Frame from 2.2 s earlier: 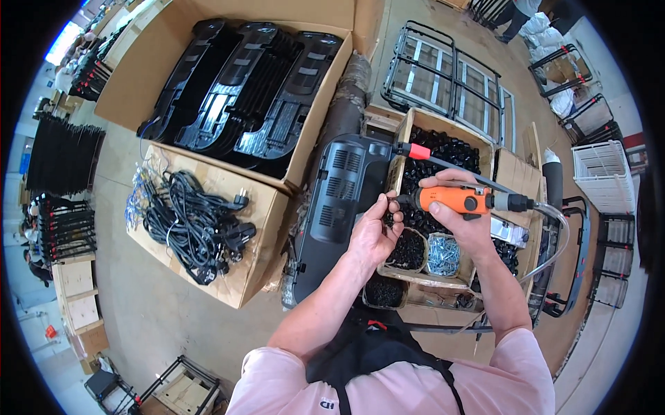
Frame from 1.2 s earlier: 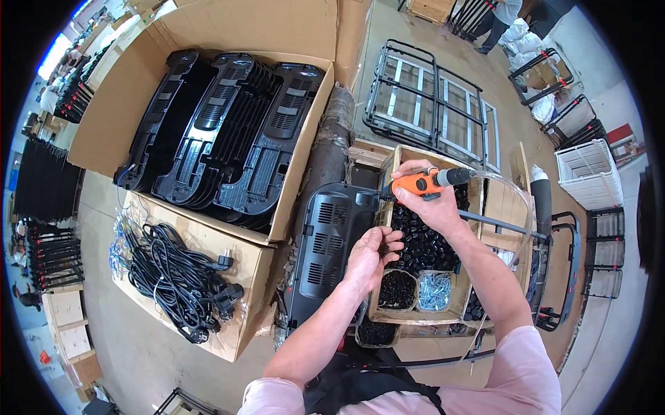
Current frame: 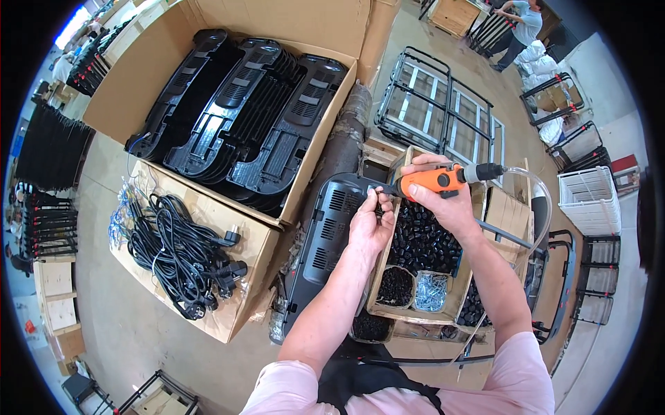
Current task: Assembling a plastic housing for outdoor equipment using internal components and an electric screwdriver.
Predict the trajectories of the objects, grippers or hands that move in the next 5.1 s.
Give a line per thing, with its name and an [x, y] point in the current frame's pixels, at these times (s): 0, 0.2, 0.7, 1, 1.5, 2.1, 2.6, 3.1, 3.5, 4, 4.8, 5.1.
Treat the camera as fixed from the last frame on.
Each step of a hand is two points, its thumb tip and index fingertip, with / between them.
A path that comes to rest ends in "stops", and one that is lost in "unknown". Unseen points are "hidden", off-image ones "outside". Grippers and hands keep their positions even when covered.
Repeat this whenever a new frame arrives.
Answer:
orange power screwdriver: [436, 182] [427, 175] [400, 155] [389, 155] [390, 155] [406, 186] [397, 191] [373, 180] [353, 173] [343, 176] [485, 301] [501, 307]
handful of black screws: [378, 212] [374, 212] [384, 222] [380, 229] [366, 226] [349, 224] [345, 225] [348, 222] [352, 252] [363, 297] hidden hidden
left hand: [367, 189]/[378, 190] [365, 187]/[375, 190] [375, 206]/[389, 206] [372, 210]/[386, 210] [374, 222]/[382, 219] [336, 203]/[347, 205] [334, 204]/[342, 202] [331, 205]/[345, 201] [346, 234]/[356, 233] [358, 282]/[368, 280] [375, 318]/[379, 321] [382, 320]/[372, 311]
right hand: [411, 190]/[417, 163] [404, 185]/[408, 157] [378, 168]/[383, 143] [370, 168]/[373, 152] [368, 170]/[371, 153] [378, 202]/[381, 169] [367, 206]/[371, 173] [345, 195]/[349, 164] [327, 190]/[330, 167] [321, 195]/[322, 172] [471, 304]/[486, 280] [496, 313]/[508, 292]

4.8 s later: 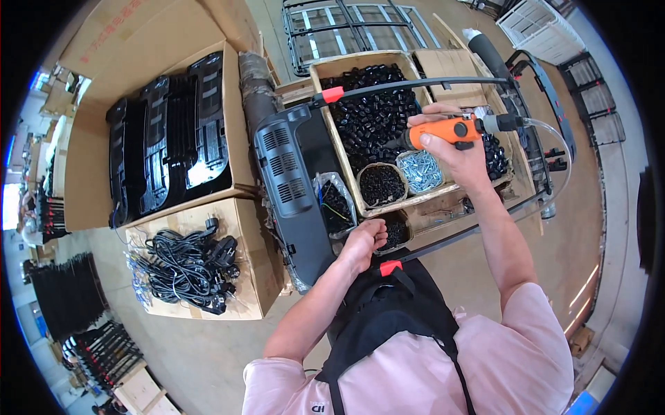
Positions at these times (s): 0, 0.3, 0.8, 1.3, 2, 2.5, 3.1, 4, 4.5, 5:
orange power screwdriver: [447, 132] [478, 133] [485, 152] [437, 130] [415, 127] stops
small black plastic rollers: hidden hidden hidden hidden hidden [362, 152] [401, 179] [368, 216] [330, 241] [336, 286]
small silver metal pins: hidden hidden hidden hidden hidden [414, 163] [410, 146] [365, 208] [327, 239] [319, 234]
left hand: [378, 221]/[384, 222] [394, 223]/[383, 221] [375, 153]/[368, 146] [364, 160]/[363, 157] [363, 154]/[361, 152] [360, 138]/[364, 142] [396, 166]/[398, 165] [365, 215]/[370, 213] [326, 240]/[338, 238] [326, 276]/[342, 273]
right hand: [425, 138]/[427, 110] [470, 138]/[470, 113] [476, 152]/[476, 134] [426, 135]/[427, 123] [424, 169]/[419, 166] [415, 165]/[417, 166] [409, 147]/[409, 149] [364, 204]/[363, 202] [334, 241]/[326, 231] [298, 251]/[289, 241]

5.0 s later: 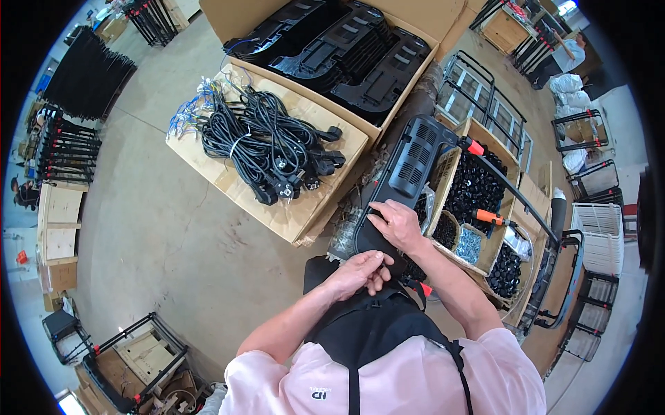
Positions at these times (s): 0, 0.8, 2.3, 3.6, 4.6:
small black plastic rollers: [378, 270] [391, 237] hidden hidden hidden
small silver metal pins: [405, 221] [400, 208] hidden hidden hidden
handful of black screws: hidden hidden hidden [429, 228] [444, 230]
left hand: [381, 256]/[390, 263] [389, 238]/[393, 231] [401, 223]/[414, 231] [427, 236]/[432, 242] [435, 218]/[446, 223]
right hand: [373, 219]/[375, 206] [405, 210]/[400, 201] [410, 143]/[410, 134] [434, 236]/[425, 229] [458, 237]/[452, 229]

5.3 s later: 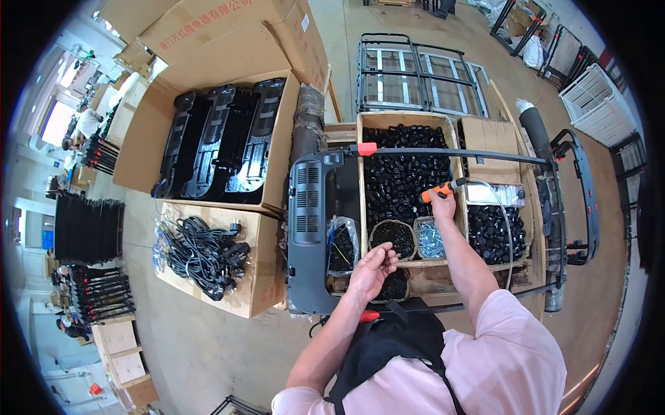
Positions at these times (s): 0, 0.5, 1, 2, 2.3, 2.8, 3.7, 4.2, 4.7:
orange power screwdriver: [437, 192] [434, 190] [403, 206] [330, 199] [310, 169] [300, 166] [282, 162] [302, 191] [299, 191]
handful of black screws: [383, 265] [378, 264] [352, 241] [328, 227] [337, 241] [331, 236] [320, 228] [314, 219] [316, 220]
left hand: [379, 250]/[388, 246] [374, 251]/[379, 246] [344, 225]/[354, 224] [314, 213]/[328, 211] [327, 226]/[338, 223] [334, 232]/[342, 232] [307, 213]/[317, 210] [299, 207]/[308, 202] [304, 209]/[313, 202]
right hand: [427, 192]/[434, 191] [416, 196]/[425, 184] [391, 212]/[396, 186] [324, 206]/[331, 179] [302, 178]/[309, 155] [294, 176]/[298, 154] [281, 178]/[282, 160] [297, 201]/[302, 175] [294, 202]/[297, 174]

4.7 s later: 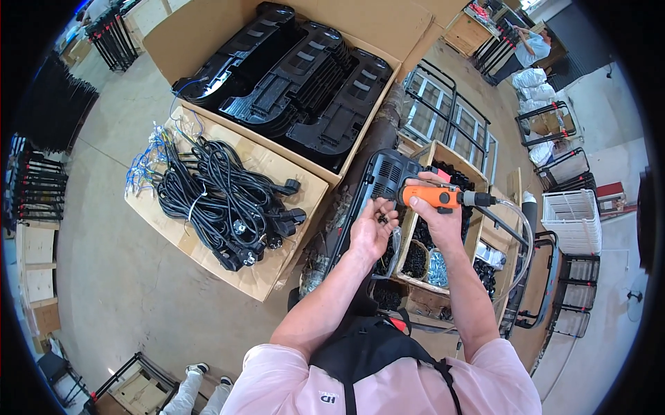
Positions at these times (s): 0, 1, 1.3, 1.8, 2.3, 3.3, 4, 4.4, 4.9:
orange power screwdriver: [432, 196] [404, 171] [416, 187] [431, 258] [418, 262] [384, 257] [404, 278] [406, 280] [394, 286]
handful of black screws: [381, 218] [375, 258] [372, 271] [369, 268] [374, 278] hidden [351, 286] stops
left hand: [374, 201]/[385, 199] [384, 256]/[394, 255] [368, 251]/[380, 251] [358, 248]/[370, 247] [367, 264]/[380, 260] [351, 279]/[363, 281] [338, 268]/[352, 268] stops
right hand: [412, 200]/[420, 175] [384, 181]/[388, 168] [396, 195]/[402, 172] [413, 264]/[420, 236] [397, 269]/[404, 241] [365, 265]/[367, 244] [383, 287]/[388, 256] [386, 289]/[393, 259] [373, 293]/[381, 265]

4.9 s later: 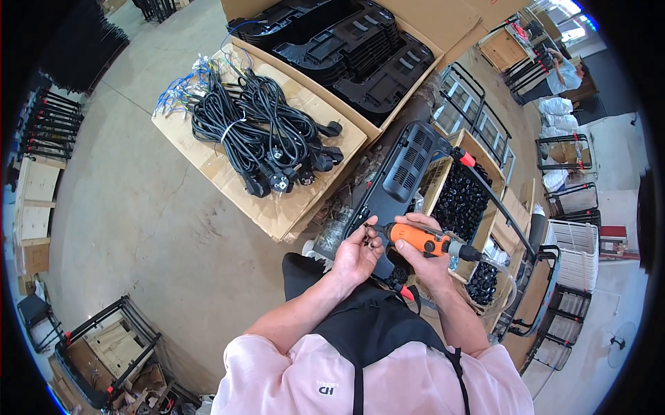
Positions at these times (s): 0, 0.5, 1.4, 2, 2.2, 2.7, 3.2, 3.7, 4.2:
orange power screwdriver: [421, 240] [406, 234] [471, 261] [460, 366] [448, 353] [420, 290] stops
black plastic housing with tube frame: [393, 194] [393, 194] [393, 194] [393, 194] [393, 194] [393, 194] [393, 194] [375, 192] [363, 201]
handful of black screws: [369, 240] [368, 242] [383, 258] hidden hidden hidden hidden hidden hidden
left hand: [362, 224]/[374, 220] [366, 225]/[375, 220] [390, 246]/[400, 244] [452, 218]/[453, 219] [469, 262]/[463, 266] [528, 412]/[516, 410] [476, 360]/[472, 355] [395, 282]/[390, 284] [376, 292]/[384, 296]
right hand: [398, 245]/[410, 217] [388, 240]/[397, 212] [447, 268]/[463, 242] [450, 365]/[455, 358] [440, 349]/[441, 344] [421, 284]/[412, 280] [421, 337]/[418, 338] [488, 184]/[490, 183] [519, 189]/[517, 186]

